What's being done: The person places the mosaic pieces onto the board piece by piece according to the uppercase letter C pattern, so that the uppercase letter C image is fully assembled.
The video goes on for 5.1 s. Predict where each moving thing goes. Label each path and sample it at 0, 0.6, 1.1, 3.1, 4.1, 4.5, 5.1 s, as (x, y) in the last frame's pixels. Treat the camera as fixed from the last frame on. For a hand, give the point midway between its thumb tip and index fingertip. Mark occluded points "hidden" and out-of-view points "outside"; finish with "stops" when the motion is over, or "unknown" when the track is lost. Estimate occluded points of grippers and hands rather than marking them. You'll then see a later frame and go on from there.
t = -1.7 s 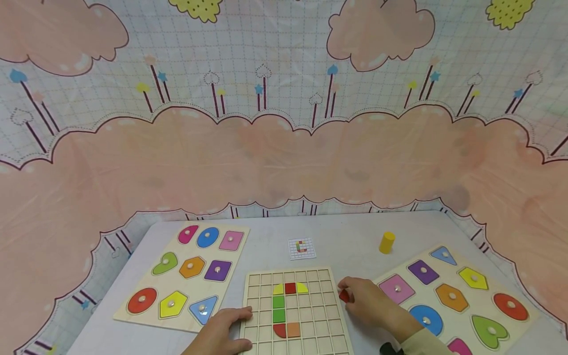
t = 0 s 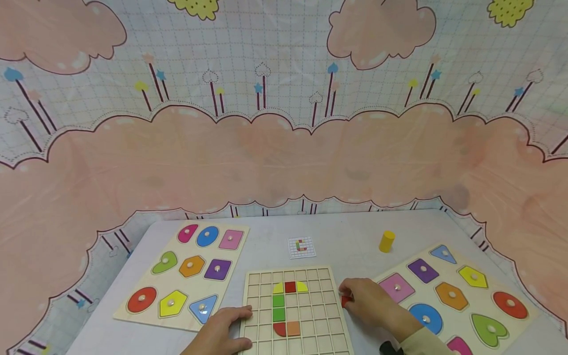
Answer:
red quarter-circle mosaic tile: (345, 299) (347, 297) (342, 297) (312, 322) (308, 325) stops
right hand: (336, 299) (337, 297) (332, 297) (301, 320) stops

